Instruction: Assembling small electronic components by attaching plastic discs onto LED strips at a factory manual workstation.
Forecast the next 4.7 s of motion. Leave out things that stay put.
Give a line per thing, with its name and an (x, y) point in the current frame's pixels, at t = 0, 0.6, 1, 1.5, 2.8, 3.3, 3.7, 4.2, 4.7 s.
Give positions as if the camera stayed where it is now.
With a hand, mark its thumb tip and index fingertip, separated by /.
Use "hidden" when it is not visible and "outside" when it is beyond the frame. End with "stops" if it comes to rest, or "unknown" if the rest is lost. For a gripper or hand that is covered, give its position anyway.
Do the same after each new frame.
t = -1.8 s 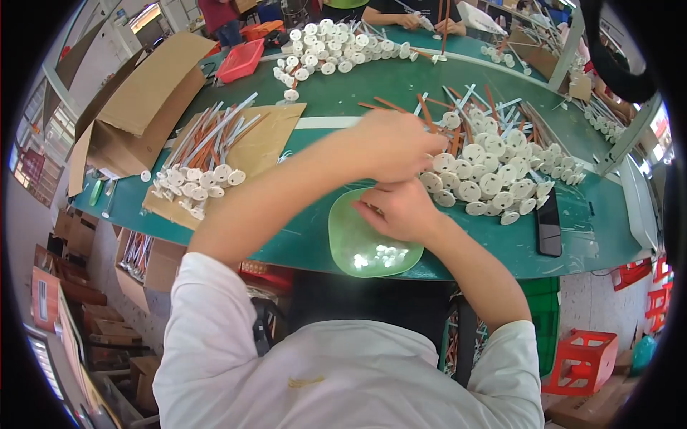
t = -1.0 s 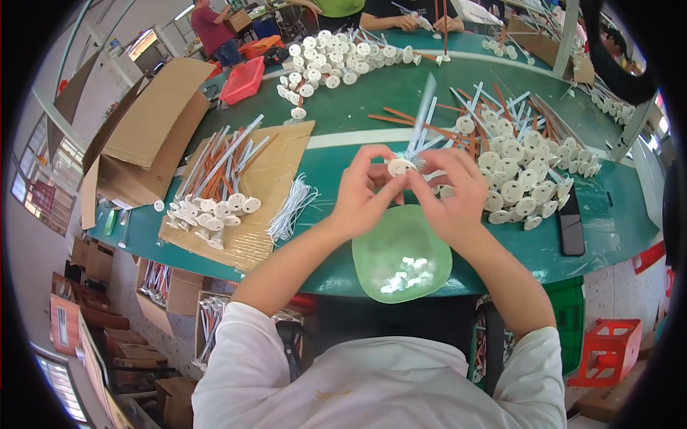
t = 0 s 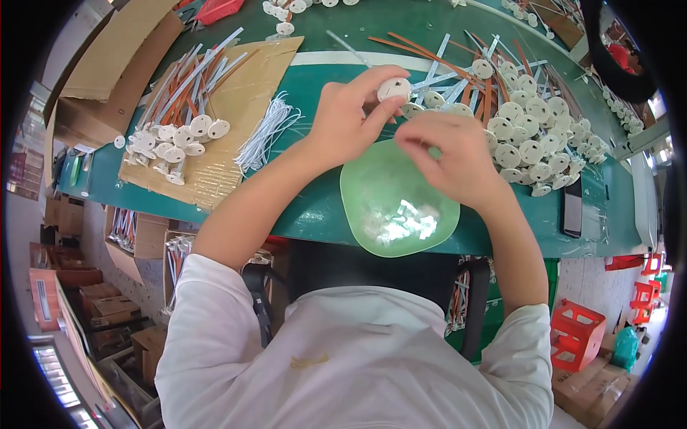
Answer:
LED strip with white disc base: (394, 91) (403, 109) (402, 110) (398, 101) (402, 84) (416, 98) (412, 104) (414, 112) (401, 86)
small metal contact: hidden hidden hidden hidden (425, 94) (426, 116) (420, 118) hidden hidden
left hand: (402, 102)/(404, 75) (403, 119)/(417, 96) (400, 117)/(413, 96) (402, 112)/(412, 89) (396, 110)/(410, 59) (404, 123)/(416, 74) (408, 126)/(421, 86) (412, 135)/(424, 89) (388, 95)/(406, 65)
right hand: (411, 147)/(404, 137) (402, 186)/(398, 179) (408, 224)/(392, 211) (396, 189)/(393, 185) (446, 113)/(444, 98) (436, 122)/(438, 107) (434, 125)/(430, 113) (434, 122)/(434, 115) (439, 110)/(441, 95)

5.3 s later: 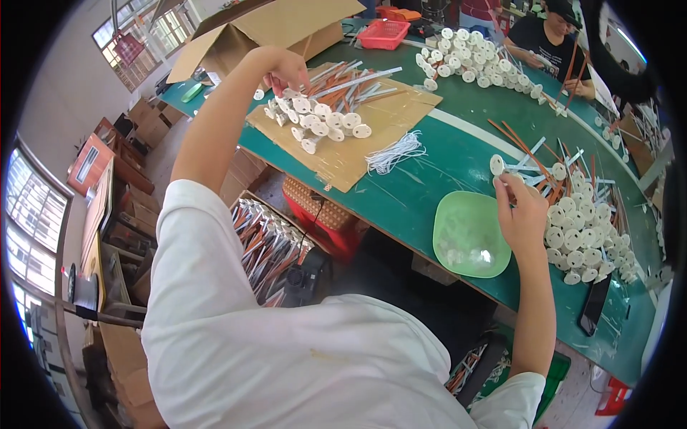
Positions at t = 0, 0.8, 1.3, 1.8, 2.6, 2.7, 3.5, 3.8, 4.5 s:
LED strip with white disc base: (497, 165) (497, 165) (497, 165) (465, 160) (456, 163) (451, 156) (451, 134) (475, 184) (499, 178)
left hand: (294, 92)/(307, 89) (289, 90)/(302, 79) (493, 170)/(500, 148) (460, 171)/(470, 158) (465, 180)/(464, 162) (467, 177)/(460, 157) (461, 147)/(465, 135) (471, 196)/(491, 181) (497, 188)/(512, 178)
right hand: (499, 186)/(503, 179) (492, 190)/(497, 189) (486, 192)/(491, 192) (481, 194)/(486, 196) (487, 195)/(491, 194) (488, 196)/(491, 194) (493, 195)/(498, 190) (479, 194)/(491, 180) (508, 185)/(514, 178)

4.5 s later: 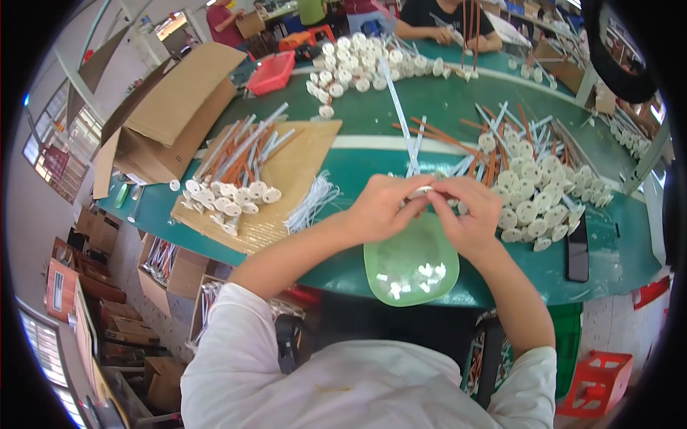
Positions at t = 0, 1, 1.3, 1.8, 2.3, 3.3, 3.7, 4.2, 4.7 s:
LED strip with white disc base: (420, 192) (396, 195) (397, 193) (399, 203) (388, 202) (407, 178) (413, 186) (415, 193) (413, 185)
left hand: (423, 200)/(435, 182) (402, 204)/(401, 193) (410, 199)/(407, 189) (421, 219)/(415, 198) (409, 211)/(408, 195) (398, 194)/(403, 147) (409, 208)/(416, 165) (410, 214)/(418, 174) (407, 202)/(415, 168)
right hand: (432, 194)/(436, 185) (410, 253)/(407, 247) (409, 240)/(408, 233) (427, 202)/(426, 205) (419, 197)/(417, 204) (436, 195)/(431, 189) (433, 202)/(431, 197) (428, 209)/(429, 200) (425, 202)/(422, 193)

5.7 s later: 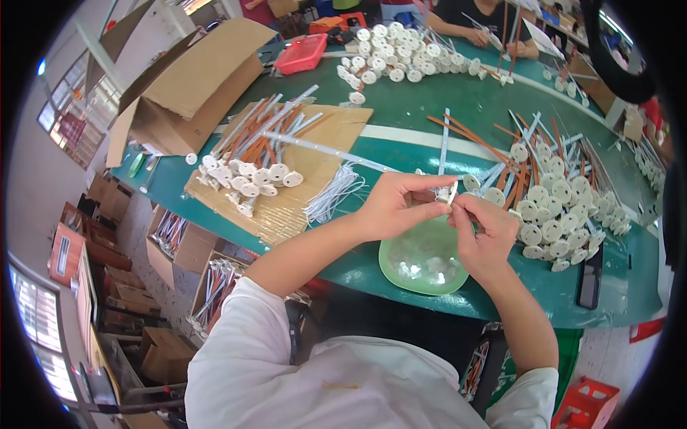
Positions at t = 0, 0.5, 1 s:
left hand: (440, 210)/(455, 178) (244, 163)/(242, 153) (208, 161)/(210, 156)
right hand: (458, 206)/(455, 202) (370, 328)/(387, 324) (531, 402)/(542, 394)

